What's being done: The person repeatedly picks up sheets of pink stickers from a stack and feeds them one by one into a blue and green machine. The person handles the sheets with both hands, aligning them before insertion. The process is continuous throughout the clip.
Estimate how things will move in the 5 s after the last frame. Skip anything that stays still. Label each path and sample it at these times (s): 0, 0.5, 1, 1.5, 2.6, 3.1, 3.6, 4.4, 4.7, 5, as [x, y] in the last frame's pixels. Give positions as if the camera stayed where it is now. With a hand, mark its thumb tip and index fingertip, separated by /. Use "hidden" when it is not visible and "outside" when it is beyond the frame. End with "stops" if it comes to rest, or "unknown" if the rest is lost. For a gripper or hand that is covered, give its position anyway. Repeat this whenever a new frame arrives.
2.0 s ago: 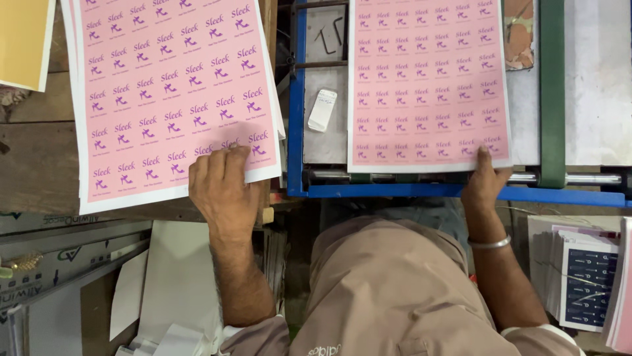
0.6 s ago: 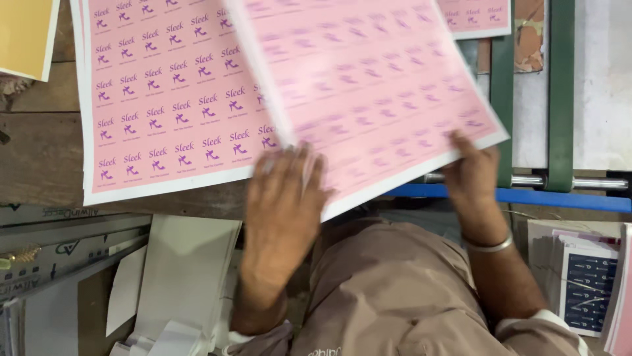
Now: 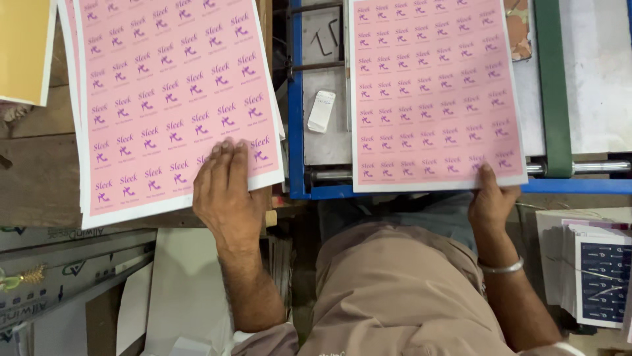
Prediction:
pink sticker sheet: [434, 87] [434, 49] [441, 33] hidden hidden hidden hidden hidden hidden hidden
pink sticker sheet: [176, 97] [182, 93] [268, 100] [447, 67] [428, 55] [424, 37] [424, 37] hidden hidden hidden
pink sticker sheet: hidden hidden [111, 94] [111, 94] [168, 94] [258, 103] [443, 70] [430, 76] [426, 53] [428, 30]
pink sticker sheet: hidden hidden hidden hidden hidden [95, 100] [95, 100] [169, 99] [164, 95] [156, 104]
left hand: [257, 161]/[241, 143] [246, 180]/[243, 150] [355, 193]/[352, 157] [245, 157]/[239, 131] [240, 176]/[233, 148] [352, 197]/[348, 162] [244, 154]/[235, 129] [247, 164]/[236, 149] [238, 175]/[233, 150] [230, 181]/[220, 153]
right hand: [486, 168]/[494, 160] [474, 126]/[469, 122] [385, 188]/[367, 161] [503, 139]/[514, 129] [478, 132]/[474, 127] [386, 182]/[371, 154] [505, 138]/[519, 126] [489, 151]/[494, 144] [484, 138]/[478, 134] [437, 161]/[427, 145]

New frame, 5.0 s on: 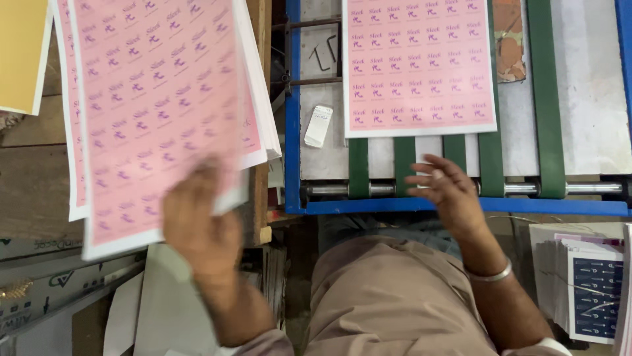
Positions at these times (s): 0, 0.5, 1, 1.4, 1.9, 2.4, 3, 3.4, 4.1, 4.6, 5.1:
pink sticker sheet: [160, 117] [339, 104] [435, 117] [425, 107] [425, 69] [420, 48] [420, 48] [420, 48] hidden hidden hidden
pink sticker sheet: [251, 133] [251, 133] [162, 101] [167, 101] [167, 100] [138, 91] [378, 80] [432, 107] [422, 59] [416, 43] [416, 43]
pink sticker sheet: hidden hidden hidden hidden hidden [207, 141] [207, 141] [158, 100] [164, 105] [256, 118] [420, 75]
left hand: [231, 193]/[222, 165] [309, 202]/[285, 167] [232, 168]/[234, 158] [229, 177]/[233, 162] [237, 188]/[232, 165] [161, 168]/[159, 155] [303, 201]/[278, 167] [235, 172]/[231, 151] [240, 190]/[229, 160] [349, 193]/[342, 157] [256, 169]/[237, 140]
right hand: [433, 174]/[424, 158] [445, 150]/[449, 134] [497, 200]/[505, 192] [482, 186]/[484, 179] [470, 151]/[465, 145] [421, 163]/[410, 151] [467, 140]/[474, 136] [495, 185]/[501, 175] [474, 134]/[471, 128] [394, 189]/[374, 176] [492, 140]/[500, 131]

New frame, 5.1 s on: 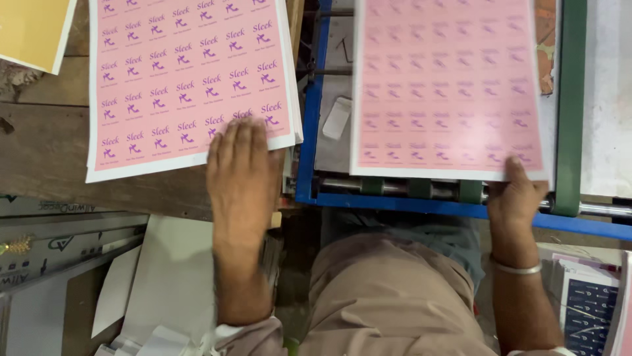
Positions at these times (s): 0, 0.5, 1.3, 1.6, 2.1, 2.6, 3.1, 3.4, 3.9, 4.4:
pink sticker sheet: [449, 84] [452, 119] [449, 63] [449, 63] [449, 63] [449, 63] hidden hidden hidden hidden
pink sticker sheet: [190, 74] [199, 74] [201, 77] [239, 86] [423, 92] [455, 124] [456, 79] [467, 56] stops
pink sticker sheet: hidden hidden hidden [122, 86] [122, 86] [198, 72] [205, 74] [192, 69] [324, 100] [469, 97]
left hand: [278, 156]/[264, 126] [255, 156]/[257, 143] [244, 164]/[243, 136] [288, 173]/[289, 143] [295, 165]/[274, 130] [258, 151]/[259, 141] [263, 160]/[261, 143] [223, 150]/[223, 126] [395, 221]/[385, 178] [254, 147]/[252, 124]
right hand: [509, 158]/[517, 150] [503, 212]/[507, 206] [473, 170]/[468, 162] [427, 187]/[411, 164] [491, 158]/[499, 152] [494, 216]/[506, 209] [490, 157]/[494, 154] [473, 167]/[464, 161] [423, 170]/[416, 147] [509, 183]/[521, 172]

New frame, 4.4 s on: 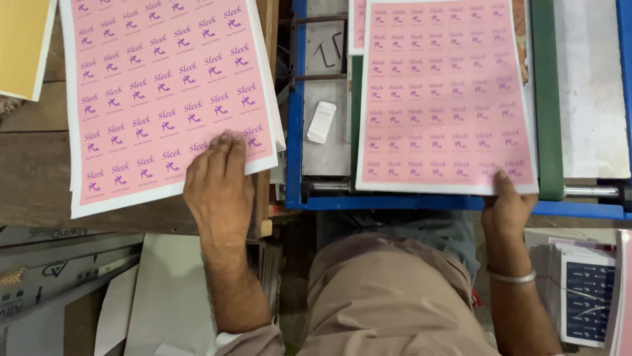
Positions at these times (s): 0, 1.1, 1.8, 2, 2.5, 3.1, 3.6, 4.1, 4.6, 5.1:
pink sticker sheet: [444, 97] [450, 59] [450, 59] [450, 59] [450, 59] hidden hidden hidden hidden hidden
pink sticker sheet: [170, 91] [173, 99] [321, 100] [414, 90] [436, 120] [433, 75] [420, 55] [420, 55] [420, 55] hidden
pink sticker sheet: hidden hidden [166, 98] [166, 98] [192, 84] [191, 84] [230, 106] [409, 99] [435, 117] [433, 80]
pink sticker sheet: hidden hidden hidden hidden hidden hidden [97, 113] [97, 113] [186, 97] [185, 91]
left hand: [240, 159]/[237, 136] [232, 180]/[226, 149] [347, 217]/[333, 180] [273, 165]/[255, 138] [249, 165]/[247, 151] [248, 173]/[250, 150] [297, 192]/[295, 159] [307, 174]/[289, 140] [252, 169]/[257, 149] [256, 177]/[257, 151]
right hand: [501, 176]/[512, 164] [465, 161]/[460, 155] [445, 157]/[439, 142] [492, 153]/[499, 143] [497, 207]/[504, 195] [484, 144]/[481, 139] [419, 180]/[402, 160] [497, 148]/[504, 132] [503, 204]/[513, 190] [486, 151]/[492, 146]

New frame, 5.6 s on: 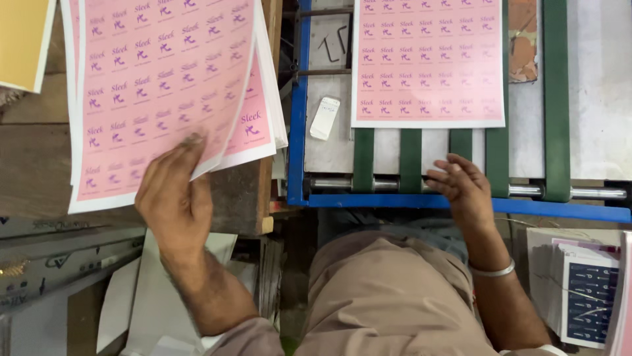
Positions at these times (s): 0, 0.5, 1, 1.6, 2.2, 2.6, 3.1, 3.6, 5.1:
pink sticker sheet: [160, 94] [282, 119] [450, 96] [432, 84] [429, 52] [429, 52] [429, 52] hidden hidden
pink sticker sheet: [251, 127] [251, 127] [251, 127] [172, 93] [160, 100] [280, 115] [448, 82] [435, 99] [481, 26]
pink sticker sheet: hidden hidden hidden hidden [255, 120] [255, 120] [255, 120] [180, 100] [391, 89]
left hand: [209, 170]/[207, 145] [371, 230]/[356, 184] [257, 157]/[249, 136] [240, 161]/[240, 139] [221, 165]/[219, 134] [373, 223]/[357, 175] [244, 149]/[237, 126] [255, 169]/[256, 151] [292, 189]/[276, 155]
right hand: [453, 165]/[447, 154] [413, 164]/[408, 142] [508, 175]/[522, 165] [487, 154]/[498, 151] [451, 154]/[445, 143] [405, 163]/[398, 141] [517, 154]/[526, 140] [496, 177]/[497, 173] [476, 140]/[480, 128]

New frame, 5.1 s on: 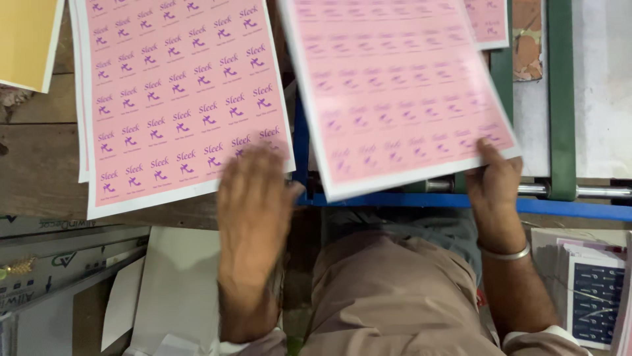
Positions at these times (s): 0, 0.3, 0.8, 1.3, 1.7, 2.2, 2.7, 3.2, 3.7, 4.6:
pink sticker sheet: [397, 87] [458, 85] [437, 81] [442, 48] [442, 48] [442, 48] [442, 48] hidden hidden hidden
pink sticker sheet: [186, 94] [188, 94] [190, 96] [182, 95] [285, 105] [360, 91] [444, 107] [445, 68] [450, 46] [450, 46]
pink sticker sheet: hidden hidden hidden [281, 133] [281, 133] [281, 133] [193, 82] [202, 79] [205, 80] [457, 108]
left hand: [297, 188]/[281, 153] [261, 173]/[259, 148] [266, 172]/[253, 147] [238, 181]/[238, 151] [363, 196]/[358, 157] [358, 215]/[342, 178] [263, 159]/[261, 141] [273, 183]/[264, 147] [253, 154]/[253, 148] [278, 166]/[272, 142]
right hand: [483, 139]/[487, 128] [516, 167]/[527, 162] [494, 157]/[506, 153] [475, 140]/[472, 132] [401, 195]/[383, 176] [460, 148]/[461, 135] [505, 188]/[510, 180] [496, 132]/[496, 129] [438, 167]/[425, 150] [503, 193]/[514, 182]

